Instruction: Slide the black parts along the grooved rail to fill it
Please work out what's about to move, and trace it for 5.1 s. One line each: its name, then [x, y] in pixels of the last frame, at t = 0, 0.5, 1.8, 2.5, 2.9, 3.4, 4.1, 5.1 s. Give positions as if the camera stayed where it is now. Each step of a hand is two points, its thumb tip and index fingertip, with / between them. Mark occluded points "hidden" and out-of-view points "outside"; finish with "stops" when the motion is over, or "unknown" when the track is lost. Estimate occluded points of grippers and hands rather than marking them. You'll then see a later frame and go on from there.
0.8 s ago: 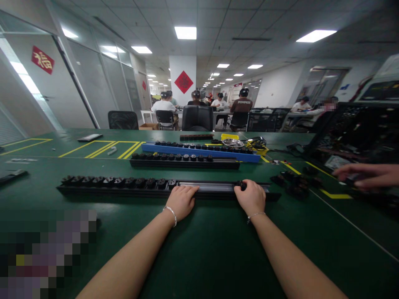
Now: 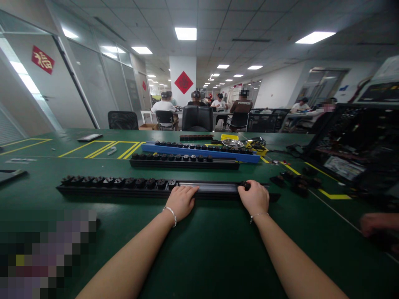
black plastic socket module: [247, 186] [249, 186] [256, 186] [260, 186] [261, 186] [263, 186] [270, 187] [281, 188]
right hand: [243, 187]/[246, 184] [245, 187]/[248, 184] [251, 186]/[255, 184] [255, 186]/[260, 184] [256, 186]/[261, 184] [259, 186]/[263, 184] [264, 186]/[269, 184] [276, 187]/[283, 185]

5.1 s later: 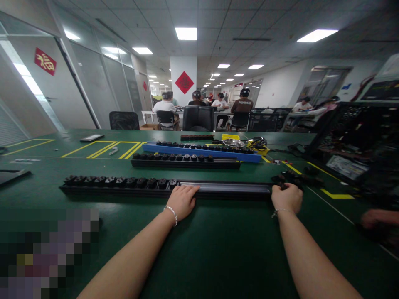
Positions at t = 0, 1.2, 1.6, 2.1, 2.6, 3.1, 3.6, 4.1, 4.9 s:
black plastic socket module: [282, 187] [294, 197] stops
black plastic socket module: [173, 184] [173, 183] [173, 183] [177, 183] [183, 183] [186, 183] [189, 184] [192, 184] [195, 184]
left hand: [194, 199]/[200, 187] [175, 182]/[169, 178] [177, 183]/[171, 181] [180, 184]/[174, 182] [185, 186]/[182, 181] [185, 186]/[183, 181] [186, 188]/[184, 188] [188, 191]/[186, 192] [191, 195]/[189, 194]
right hand: [277, 186]/[284, 184] [247, 183]/[245, 176] [241, 186]/[237, 182] stops

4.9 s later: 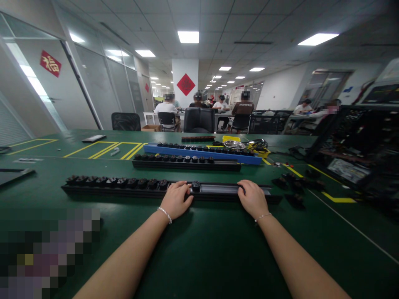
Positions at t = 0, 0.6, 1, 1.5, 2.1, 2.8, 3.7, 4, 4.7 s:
black plastic socket module: [196, 185] [199, 186] [201, 186] [202, 186] [206, 186] [210, 187] [215, 187] [216, 187] [222, 187]
left hand: [191, 197]/[189, 196] [193, 201]/[193, 196] [194, 202]/[196, 187] [194, 204]/[198, 189] [194, 204]/[197, 192] stops
right hand: [241, 188]/[237, 185] [214, 202]/[207, 191] [214, 202]/[206, 192] [214, 201]/[206, 192] [215, 201]/[209, 192] [218, 197]/[212, 192] [220, 192]/[217, 193] [220, 191]/[218, 194] [221, 189]/[223, 185]

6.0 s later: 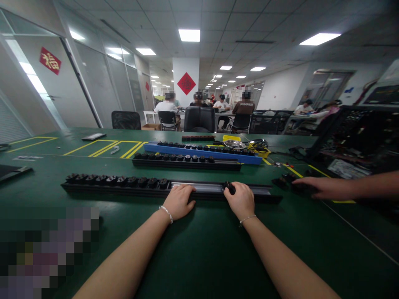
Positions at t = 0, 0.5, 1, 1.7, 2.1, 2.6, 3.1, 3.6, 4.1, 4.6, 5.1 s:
black plastic socket module: [229, 187] [232, 188] [234, 188] [237, 188] [239, 188] [240, 188] [243, 188] [247, 187] [250, 187] [253, 187] [258, 188]
right hand: [228, 189]/[229, 186] [231, 188]/[232, 186] [232, 188]/[233, 186] [235, 188]/[236, 186] [237, 188]/[238, 187] [237, 189]/[239, 187] [240, 189]/[243, 187] [243, 188]/[246, 187] [246, 188]/[249, 187] [249, 188]/[252, 187] [253, 187]/[257, 187]

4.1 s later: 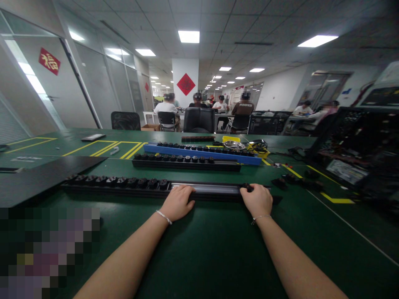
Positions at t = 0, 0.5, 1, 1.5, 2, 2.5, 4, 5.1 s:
black plastic socket module: [249, 188] [253, 188] [257, 188] [259, 188] [261, 188] [264, 188] [283, 190] [297, 201]
right hand: [245, 189]/[248, 188] [248, 188]/[252, 188] [253, 188]/[257, 188] [255, 187]/[259, 188] [256, 187]/[260, 188] [259, 187]/[263, 188] [275, 188]/[280, 189] [265, 183]/[264, 184]

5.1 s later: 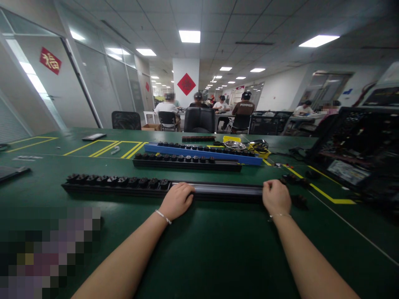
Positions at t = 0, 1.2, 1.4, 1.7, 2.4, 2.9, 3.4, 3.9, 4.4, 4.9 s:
black plastic socket module: [165, 184] [165, 183] [167, 184] [171, 183] [176, 184] [180, 184] [182, 184] [183, 184] [185, 184] [187, 185]
left hand: [191, 195]/[196, 192] [171, 184]/[166, 179] [172, 184]/[167, 180] [174, 184]/[169, 179] [180, 186]/[175, 181] [181, 187]/[177, 182] [183, 188]/[178, 183] [184, 188]/[180, 183] stops
right hand: [266, 183]/[266, 184] [240, 188]/[237, 186] stops

